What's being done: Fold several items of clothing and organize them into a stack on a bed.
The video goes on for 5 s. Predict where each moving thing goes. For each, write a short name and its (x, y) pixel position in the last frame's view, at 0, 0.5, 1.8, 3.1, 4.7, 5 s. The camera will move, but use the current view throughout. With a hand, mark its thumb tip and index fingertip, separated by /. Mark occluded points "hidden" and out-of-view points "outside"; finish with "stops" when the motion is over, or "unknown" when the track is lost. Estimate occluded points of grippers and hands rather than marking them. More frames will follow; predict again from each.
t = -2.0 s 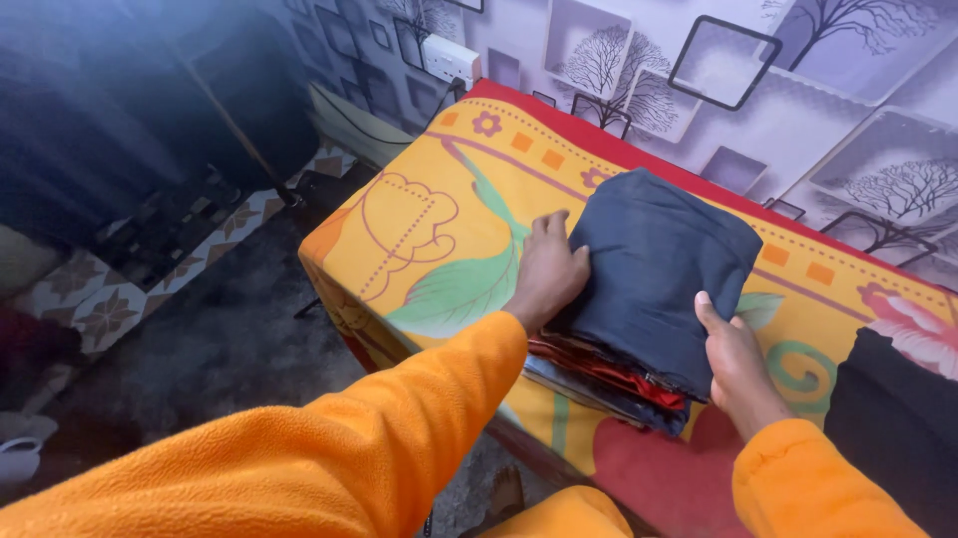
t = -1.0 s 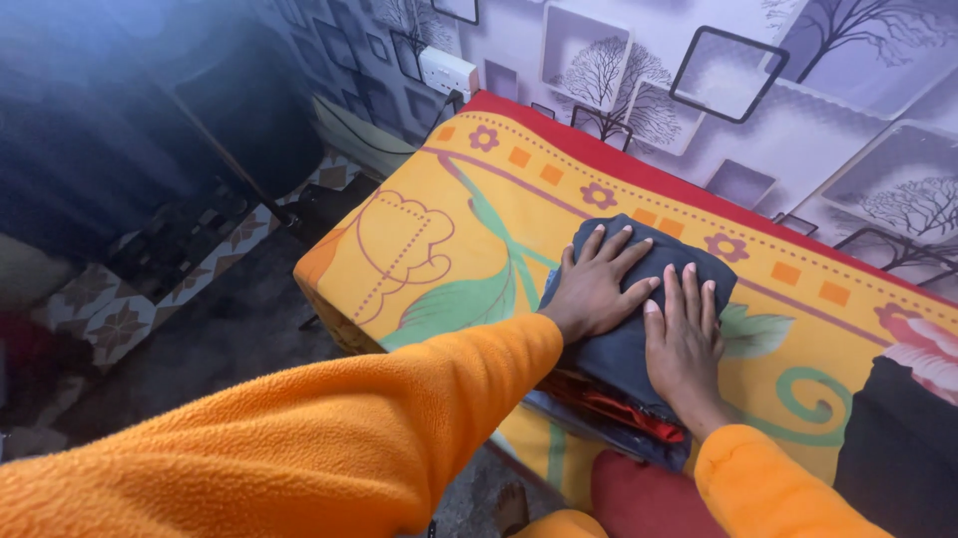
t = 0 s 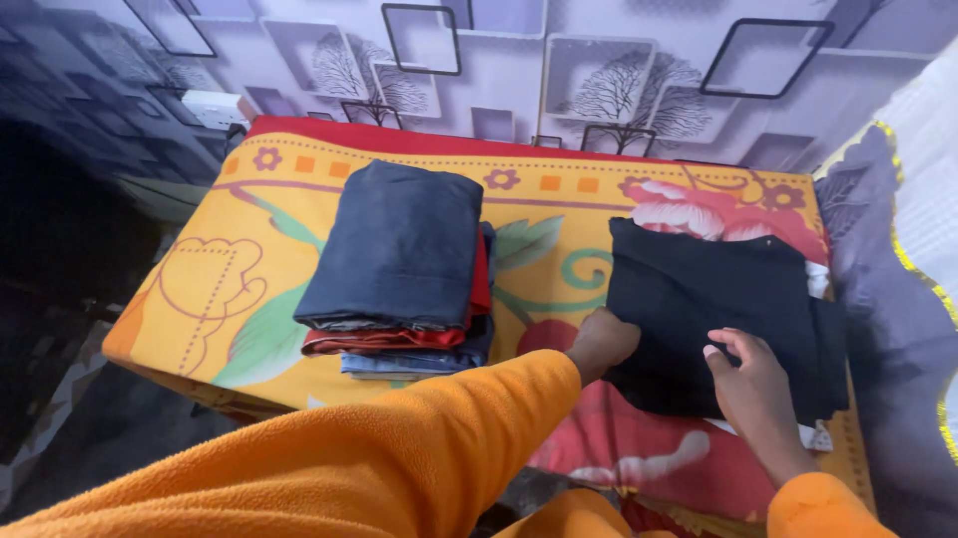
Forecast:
black garment: (718, 321) (738, 302) (705, 325) (734, 297) (722, 283) (717, 274)
left hand: (632, 329)/(615, 323) (759, 374)/(730, 330) (654, 355)/(635, 352) (662, 362)/(641, 343) (644, 302)/(609, 266) (657, 297)/(614, 251)
right hand: (708, 347)/(713, 332) (723, 288)/(736, 290) (625, 234)/(626, 222) (727, 277)/(723, 279) (714, 361)/(711, 297) (734, 362)/(731, 294)

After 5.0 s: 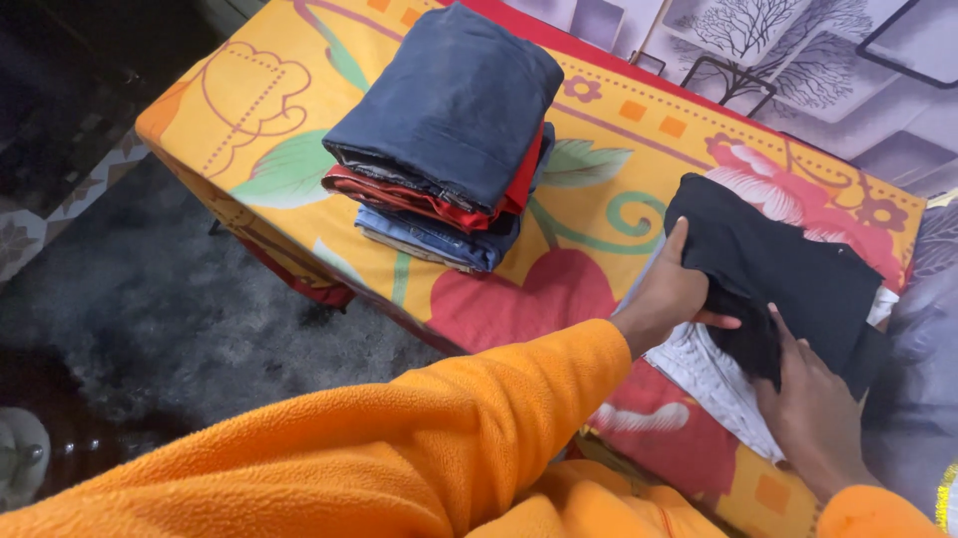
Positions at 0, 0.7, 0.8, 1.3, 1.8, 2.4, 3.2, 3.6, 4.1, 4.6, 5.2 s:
black garment: (778, 284) (832, 360) (784, 361) (756, 356) (743, 355) (734, 332) (729, 365) (729, 371) (737, 367) (735, 360) (753, 362)
left hand: (702, 287)/(674, 226) (796, 195)/(766, 231) (712, 232)/(693, 258) (689, 278)/(670, 279) (695, 266)/(719, 236) (727, 267)/(728, 197) (727, 269)/(752, 241) (748, 283)/(754, 250) (754, 271)/(740, 256) (726, 249)/(747, 208) (644, 261)/(605, 249)

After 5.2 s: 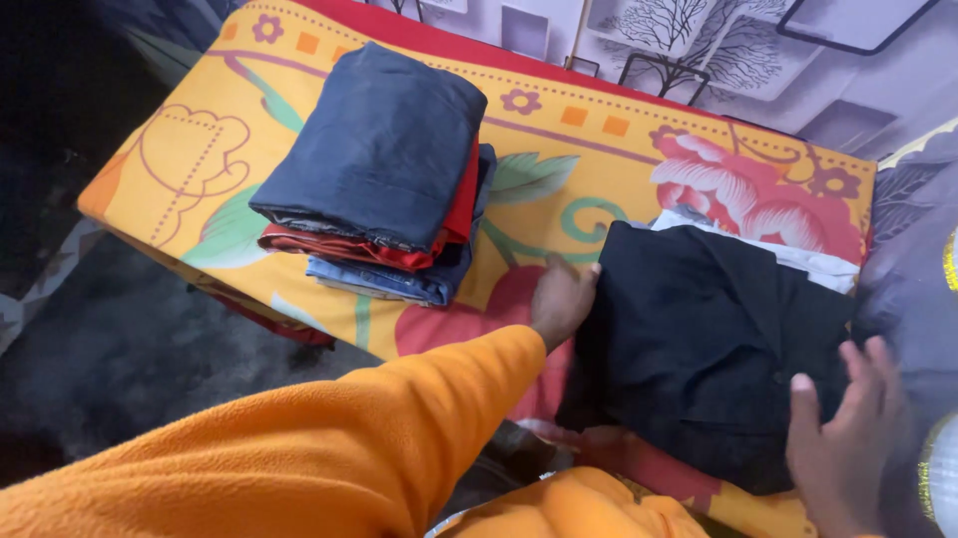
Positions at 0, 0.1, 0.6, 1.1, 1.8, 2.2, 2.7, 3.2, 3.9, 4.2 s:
black garment: (711, 351) (709, 347) (728, 341) (709, 339) (712, 334) (714, 332) (715, 333) (719, 337) (729, 340) (717, 341)
left hand: (596, 264)/(558, 255) (601, 286)/(577, 300) (661, 358)/(647, 319) (673, 383)/(665, 377) (677, 392)/(675, 374) (685, 398)/(677, 375) (684, 402)/(686, 375) (677, 403)/(676, 373) (651, 339)/(641, 292) (634, 331)/(608, 331)
right hand: (802, 374)/(849, 351) (774, 404)/(815, 374) (827, 434)/(819, 426) (795, 437)/(820, 438) (697, 420)/(693, 409) (703, 398)/(701, 408) (700, 397)/(700, 415) (765, 417)/(771, 450) (872, 434)/(847, 437) (712, 371)/(769, 324)

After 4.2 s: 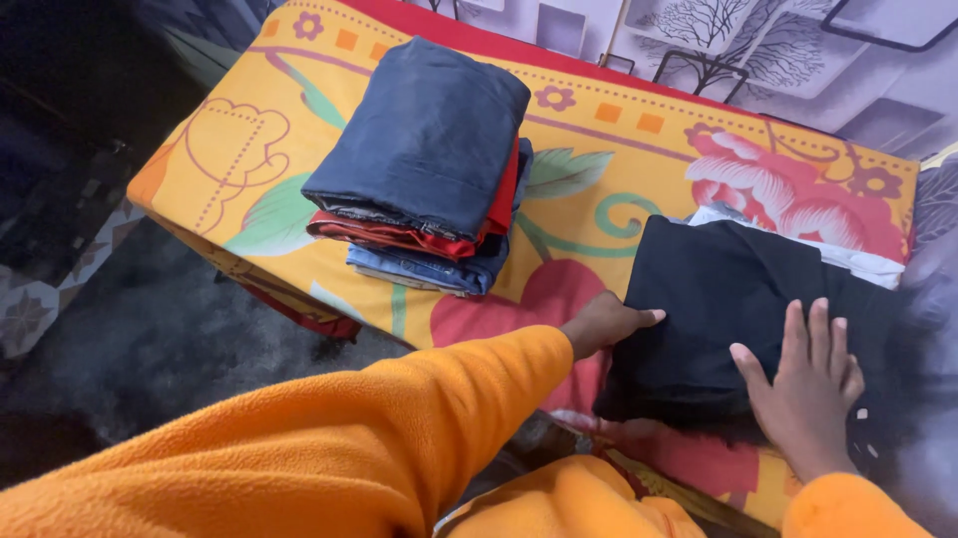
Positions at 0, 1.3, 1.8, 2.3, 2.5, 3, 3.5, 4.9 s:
black garment: (748, 329) (886, 294) (837, 309) (618, 106) (476, 32) (437, 153) (430, 160) (430, 160)
white garment: (831, 253) (831, 253) (831, 253) (831, 253) (831, 253) (831, 253) (831, 253) (770, 328)
left hand: (663, 317)/(634, 318) (725, 271)/(716, 294) (665, 204)/(763, 220) (506, 76)/(529, 90) outside (355, 98)/(365, 91) (413, 121)/(411, 73) (679, 321)/(650, 294)

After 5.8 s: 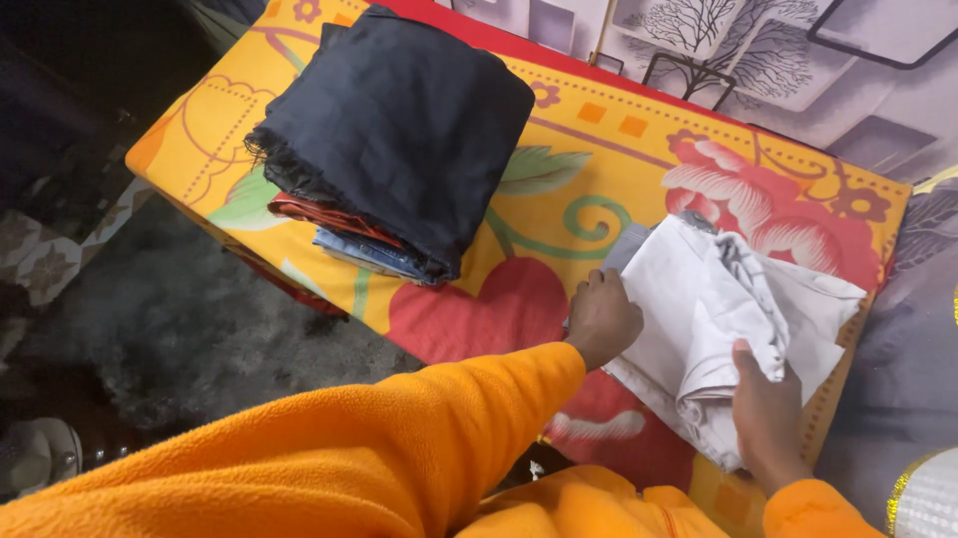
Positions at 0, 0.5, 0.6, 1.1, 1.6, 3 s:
white garment: (718, 321) (756, 321) (761, 317) (777, 213) (570, 119) (412, 107)
left hand: (630, 305)/(612, 281) (757, 363)/(756, 342) (759, 355)/(758, 344) (649, 223)/(671, 257) (445, 42)/(474, 55) (389, 92)/(382, 51)
right hand: (742, 344)/(752, 343) (746, 297)/(731, 308) (752, 314)/(754, 313) unknown

